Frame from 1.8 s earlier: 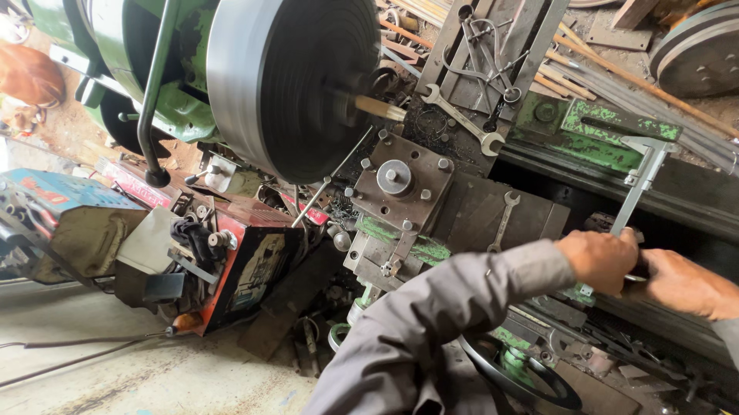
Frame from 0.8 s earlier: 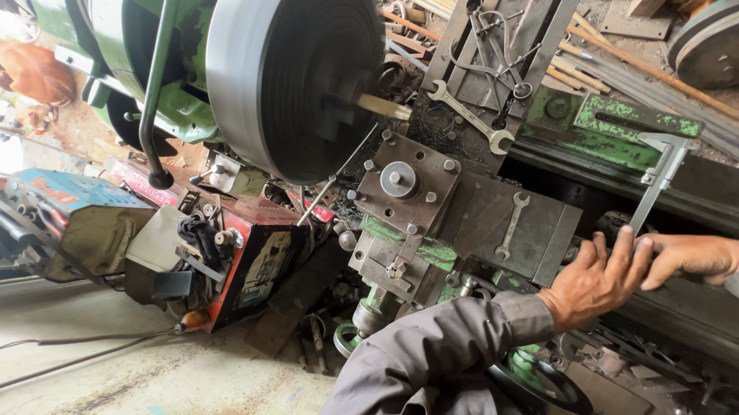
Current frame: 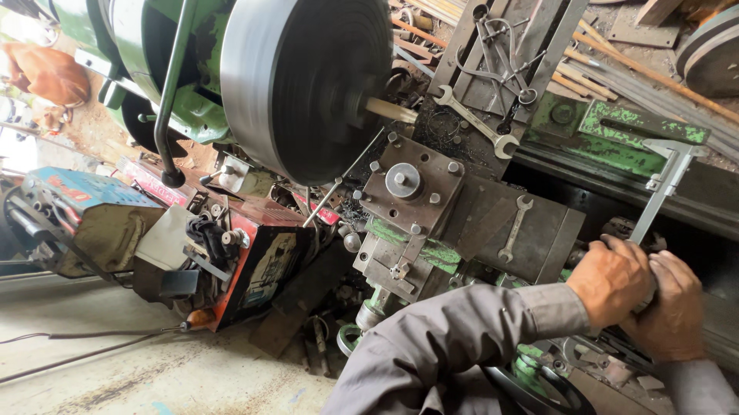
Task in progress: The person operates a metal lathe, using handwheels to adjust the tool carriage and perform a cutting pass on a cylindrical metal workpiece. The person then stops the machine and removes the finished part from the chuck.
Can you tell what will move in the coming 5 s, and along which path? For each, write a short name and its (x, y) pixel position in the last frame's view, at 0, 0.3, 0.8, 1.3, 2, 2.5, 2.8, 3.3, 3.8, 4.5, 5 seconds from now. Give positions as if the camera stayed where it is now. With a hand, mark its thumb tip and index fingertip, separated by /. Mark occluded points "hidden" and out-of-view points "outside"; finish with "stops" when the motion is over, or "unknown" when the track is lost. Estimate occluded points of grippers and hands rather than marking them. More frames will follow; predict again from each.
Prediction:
steel ball crank handle: (647, 288) (632, 290) (611, 292) (622, 292) (637, 294) (645, 300) (648, 294) (641, 300) (650, 282) (653, 268) hidden
left hand: (628, 287)/(626, 250) (630, 297)/(626, 288) (621, 307)/(627, 307) (619, 297)/(625, 280) (625, 293)/(650, 254) (636, 272)/(642, 237) (631, 273)/(633, 235) (627, 304)/(632, 244) (606, 298)/(614, 292) (631, 298)/(647, 250) (637, 282)/(653, 250)
right hand: (607, 293)/(650, 263) (607, 281)/(636, 260) (597, 274)/(629, 270) (620, 272)/(633, 281) (641, 273)/(638, 275) (646, 278)/(629, 277) (643, 276)/(631, 269) (624, 307)/(641, 264) (620, 303)/(628, 269) (642, 294)/(631, 276) (649, 288)/(627, 268)

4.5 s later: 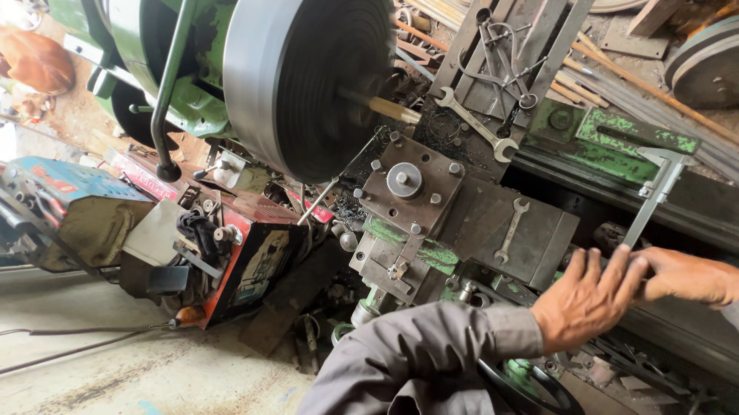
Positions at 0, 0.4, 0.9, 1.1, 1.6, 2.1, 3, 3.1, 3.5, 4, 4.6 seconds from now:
steel ball crank handle: (642, 272) hidden hidden hidden (629, 294) (627, 297) (623, 301) (627, 300) (628, 291) (631, 284) (633, 295)
left hand: (621, 302)/(638, 254) (626, 286)/(643, 255) (620, 277)/(624, 250) (622, 278)/(621, 252) (615, 296)/(612, 263) (594, 295)/(603, 292) (602, 294)/(624, 249) (599, 302)/(632, 256) (606, 303)/(631, 262) (617, 284)/(628, 246) (606, 284)/(622, 243)

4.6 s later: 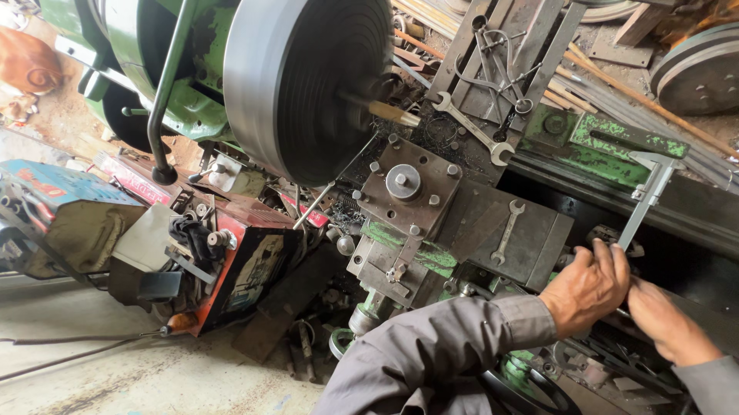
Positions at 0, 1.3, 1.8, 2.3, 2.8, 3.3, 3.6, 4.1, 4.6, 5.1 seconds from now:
steel ball crank handle: (626, 297) (633, 291) (637, 286) (633, 283) (632, 269) (626, 261) (633, 291) (627, 296) (622, 301) (617, 305)
left hand: (600, 287)/(615, 246) (591, 305)/(599, 297) (607, 302)/(619, 252) (608, 306)/(630, 266) (615, 289)/(630, 254) (611, 288)/(618, 245) (606, 293)/(613, 249) (617, 305)/(613, 281) (603, 311)/(609, 304) (612, 306)/(615, 258)
right hand: (623, 281)/(610, 275) (626, 306)/(619, 264) (642, 300)/(631, 286) (625, 302)/(611, 288) (632, 297)/(612, 285) (611, 278)/(597, 256) (605, 301)/(636, 264) (587, 284)/(612, 270) (579, 291)/(607, 277) (600, 279)/(610, 286)

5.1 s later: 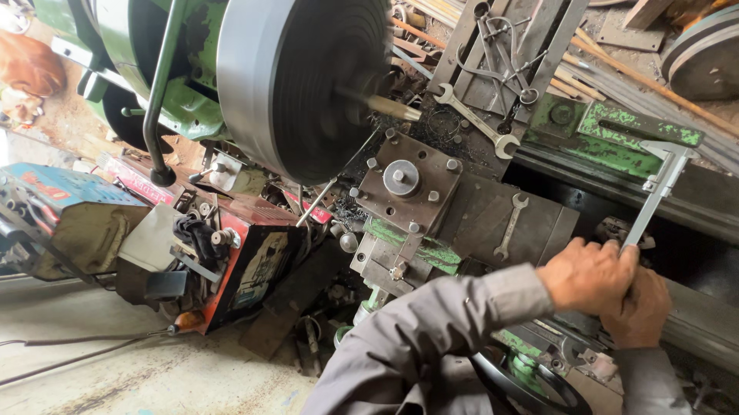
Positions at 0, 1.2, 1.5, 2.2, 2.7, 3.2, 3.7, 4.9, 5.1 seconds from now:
steel ball crank handle: (626, 297) (628, 295) (632, 295) (634, 303) (639, 284) (639, 275) (641, 267) (634, 281) (631, 288)
left hand: (620, 299)/(624, 250) (620, 281)/(626, 241) (618, 275)/(622, 238) (616, 294)/(614, 259) (603, 295)/(612, 282) (612, 292)/(631, 248) (615, 291)/(636, 251) (612, 278)/(621, 231) (610, 279)/(618, 235)
right hand: (609, 271)/(618, 278) (629, 275)/(611, 270) (628, 269)/(611, 271) (619, 315)/(633, 265) (635, 298)/(626, 259) (646, 286)/(633, 276) (632, 284)/(623, 274) (626, 274)/(642, 250) (607, 285)/(637, 255)

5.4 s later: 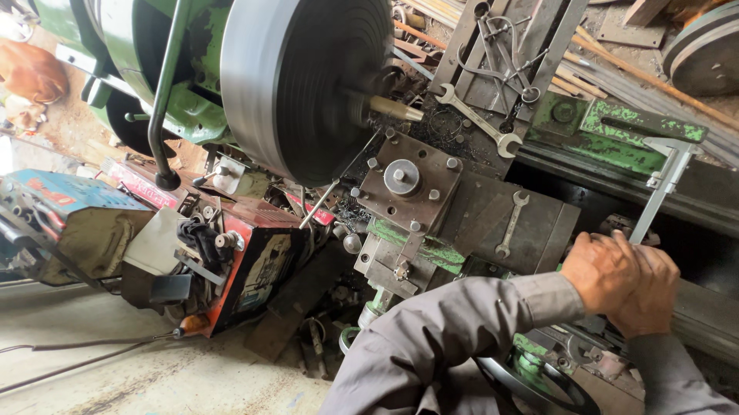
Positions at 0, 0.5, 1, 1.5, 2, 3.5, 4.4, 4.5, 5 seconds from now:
steel ball crank handle: hidden hidden hidden (624, 291) (632, 288) (634, 271) (637, 261) (636, 262) (623, 255)
left hand: (623, 280)/(618, 243) (622, 282)/(620, 252) (602, 300)/(641, 264) (611, 283)/(637, 246) (613, 276)/(625, 234) (609, 306)/(637, 264) (615, 284)/(625, 234) (612, 285)/(623, 233) (610, 289)/(624, 253)
right hand: (600, 269)/(618, 237) (595, 268)/(615, 246) (597, 274)/(613, 268) (612, 285)/(619, 279) (627, 277)/(616, 283) (642, 281)/(625, 266) (637, 259)/(619, 242) (635, 256)/(624, 239) (625, 257)/(624, 245)

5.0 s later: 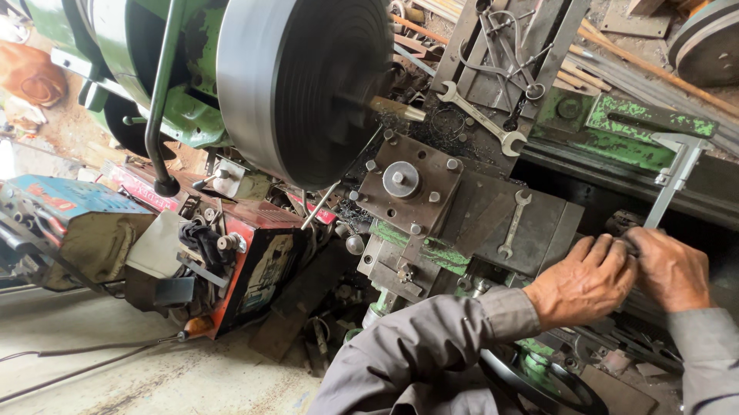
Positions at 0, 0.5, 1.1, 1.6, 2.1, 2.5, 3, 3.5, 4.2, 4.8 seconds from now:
steel ball crank handle: (629, 251) (622, 253) (629, 267) (635, 280) (636, 282) (637, 272) (638, 262) (639, 253) (629, 252) (637, 270)
small green handwheel: (356, 341) (356, 341) (356, 341) (356, 341) (356, 341) (356, 341) (356, 341) (356, 341) (377, 348) (380, 357)
left hand: (616, 286)/(630, 249) (625, 281)/(620, 262) (632, 264)/(622, 254) (637, 257)/(642, 209) (635, 265)/(653, 227) (648, 274)/(662, 249) (652, 277)/(669, 259) (580, 353)/(603, 340) (386, 363)/(383, 348) (396, 382)/(394, 362)
right hand: (631, 252)/(630, 240) (613, 268)/(620, 247) (599, 286)/(619, 286) (614, 288)/(654, 257) (638, 291)/(641, 269) (652, 272)/(654, 268) (630, 254)/(628, 238) (623, 268)/(640, 267) (643, 248)/(642, 242) (617, 341)/(611, 350)

